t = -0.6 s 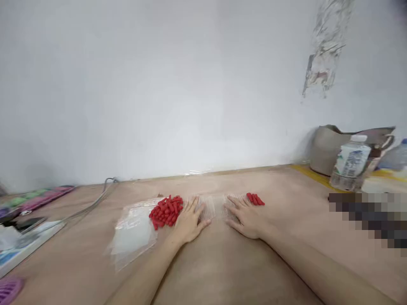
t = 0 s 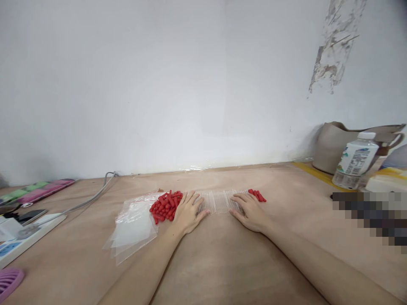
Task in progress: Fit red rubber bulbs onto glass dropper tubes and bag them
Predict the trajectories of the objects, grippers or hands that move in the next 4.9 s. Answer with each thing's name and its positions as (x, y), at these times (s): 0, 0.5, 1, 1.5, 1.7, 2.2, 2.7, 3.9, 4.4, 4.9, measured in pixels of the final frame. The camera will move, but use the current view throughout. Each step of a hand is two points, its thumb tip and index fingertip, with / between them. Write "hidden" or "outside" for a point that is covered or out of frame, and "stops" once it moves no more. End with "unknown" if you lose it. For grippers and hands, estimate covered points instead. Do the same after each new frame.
red rubber bulb: hidden hidden hidden (266, 193) (264, 191) (247, 195) (230, 213) (223, 221) (224, 220) (226, 223)
clear glass dropper tube: hidden hidden hidden hidden hidden (202, 197) (209, 215) (211, 221) (212, 221) (213, 224)
left hand: (208, 211)/(205, 199) (201, 205)/(197, 203) (201, 202)/(200, 200) (201, 197)/(199, 197) (201, 197)/(199, 197) (202, 193)/(200, 196) (206, 218)/(207, 218) (207, 224)/(219, 217) (209, 223)/(217, 217) (211, 226)/(219, 222)
right hand: (233, 208)/(231, 199) (257, 191)/(264, 194) (257, 192)/(261, 198) (261, 189)/(262, 194) (258, 188)/(259, 192) (245, 197)/(244, 196) (230, 215)/(224, 217) (223, 224)/(215, 221) (222, 222)/(222, 225) (224, 225)/(221, 226)

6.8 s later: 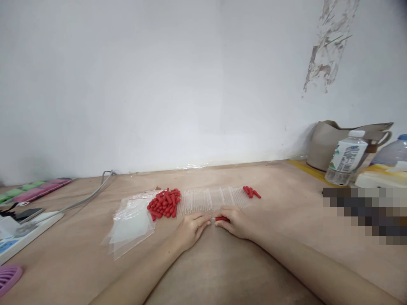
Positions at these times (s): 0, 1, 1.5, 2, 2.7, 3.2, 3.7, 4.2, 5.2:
red rubber bulb: (221, 219) (261, 175) (253, 188) stops
clear glass dropper tube: (209, 220) (256, 192) (262, 199) hidden hidden (261, 198) stops
red rubber bulb: hidden hidden hidden hidden (248, 186) (227, 203) (223, 212) (224, 214) (225, 214)
clear glass dropper tube: hidden hidden hidden hidden hidden (211, 206) (209, 213) (211, 216) (212, 216)
left hand: (209, 222)/(214, 220) (206, 220)/(209, 204) (207, 221)/(211, 211) (203, 206)/(203, 204) (210, 194)/(206, 195) (206, 208)/(207, 210) (205, 214)/(212, 212) (206, 217)/(215, 213) (208, 218)/(211, 213)
right hand: (217, 222)/(215, 223) (256, 177)/(258, 172) (256, 185)/(258, 184) (255, 192)/(258, 196) (247, 185)/(245, 185) (228, 205)/(224, 202) (221, 217)/(219, 214) (221, 216)/(218, 218) (223, 216)/(221, 217)

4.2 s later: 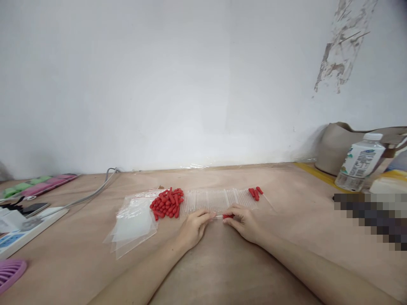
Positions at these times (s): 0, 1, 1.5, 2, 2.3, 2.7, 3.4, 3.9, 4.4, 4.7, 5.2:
red rubber bulb: (228, 217) (229, 217) (231, 218) (229, 221) (229, 223) (228, 218) (228, 216) (269, 177) (264, 187) (265, 190) hidden
clear glass dropper tube: (215, 218) (216, 218) (218, 219) (217, 222) (216, 223) (215, 220) (215, 219) (271, 193) hidden hidden hidden
left hand: (210, 218)/(219, 215) (211, 220)/(215, 214) (214, 222)/(216, 222) (215, 223)/(218, 224) (216, 224)/(219, 224) (214, 222)/(217, 219) (215, 222)/(219, 218) (215, 220)/(217, 211) (216, 220)/(218, 219) (215, 220)/(218, 221) (215, 220)/(217, 223)
right hand: (226, 219)/(222, 220) (227, 219)/(225, 219) (228, 221)/(228, 224) (225, 224)/(226, 225) (225, 226)/(225, 226) (228, 221)/(226, 220) (226, 220)/(224, 218) (264, 178)/(261, 175) (259, 186)/(262, 187) (257, 191)/(263, 196) (255, 195)/(261, 200)

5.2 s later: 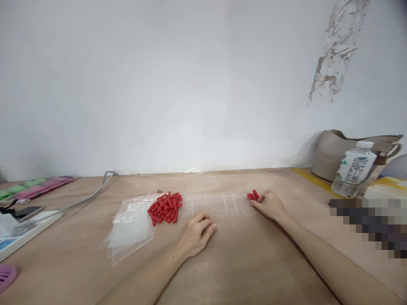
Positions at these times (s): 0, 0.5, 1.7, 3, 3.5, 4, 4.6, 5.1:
red rubber bulb: hidden (265, 194) (230, 221) (230, 229) (229, 232) (235, 223) (233, 226) (233, 228)
clear glass dropper tube: hidden hidden (210, 217) (217, 228) (217, 232) (220, 224) (219, 227) (219, 228)
left hand: (213, 226)/(215, 228) (219, 206)/(217, 206) (203, 222)/(209, 219) (210, 231)/(221, 225) (209, 233)/(221, 227) (211, 227)/(215, 223) (211, 230)/(215, 231) (212, 230)/(215, 234)
right hand: (254, 200)/(259, 205) (256, 193)/(262, 203) (231, 223)/(225, 223) (230, 229)/(223, 231) (228, 235)/(224, 235) (233, 223)/(229, 225) (229, 230)/(228, 231) (228, 231)/(227, 232)

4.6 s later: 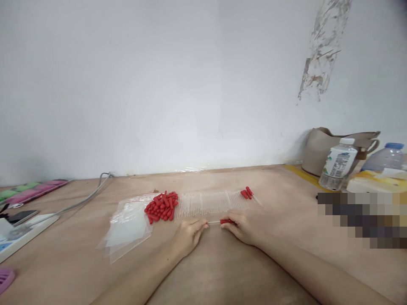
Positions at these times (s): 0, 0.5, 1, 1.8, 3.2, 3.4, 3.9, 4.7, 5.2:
red rubber bulb: (226, 221) (225, 223) (226, 209) (254, 186) (252, 192) stops
clear glass dropper tube: (213, 223) (212, 224) (215, 217) (261, 199) (258, 201) stops
red rubber bulb: hidden hidden hidden hidden (234, 203) (234, 216) (237, 217) (231, 216) (223, 219)
clear glass dropper tube: hidden hidden hidden hidden hidden hidden (228, 200) (207, 217) (210, 219)
left hand: (206, 225)/(210, 226) (206, 226)/(210, 229) (211, 228)/(213, 217) (209, 226)/(211, 223) (210, 211)/(210, 213) (218, 201)/(218, 203) (231, 197)/(224, 196) (201, 221)/(206, 220) (204, 222)/(209, 220)
right hand: (222, 225)/(222, 226) (221, 226)/(220, 227) (222, 213)/(220, 205) (252, 187)/(252, 185) (234, 205)/(232, 204) (235, 218)/(229, 218) (234, 219)/(235, 223) (230, 218)/(227, 217) (222, 222)/(218, 222)

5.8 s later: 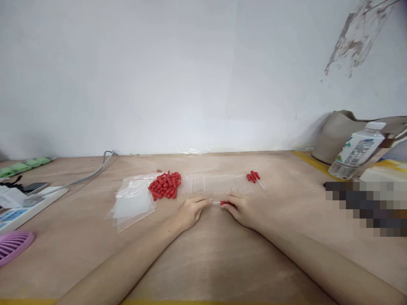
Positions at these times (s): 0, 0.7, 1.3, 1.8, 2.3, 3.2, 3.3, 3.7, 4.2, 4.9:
red rubber bulb: (225, 203) (225, 205) (226, 203) (224, 204) (254, 165) (253, 171) (254, 173) hidden hidden hidden
clear glass dropper tube: (214, 203) (213, 205) (213, 204) (212, 205) (250, 182) hidden hidden hidden hidden hidden
red rubber bulb: hidden hidden hidden hidden hidden hidden hidden (249, 175) (249, 171) (231, 199)
left hand: (206, 205)/(215, 202) (206, 206)/(215, 204) (209, 205)/(212, 206) (211, 206)/(212, 208) (207, 202)/(209, 192) (208, 202)/(211, 198) (208, 202)/(211, 198) (208, 202)/(210, 200) (208, 203)/(211, 199) (206, 180)/(200, 180)
right hand: (223, 204)/(219, 204) (223, 207)/(220, 207) (224, 205)/(222, 207) (222, 206)/(219, 207) (251, 163)/(251, 164) (252, 172)/(251, 170) (249, 175)/(248, 171) (247, 177)/(246, 174) (246, 174)/(245, 171) (231, 200)/(233, 201)

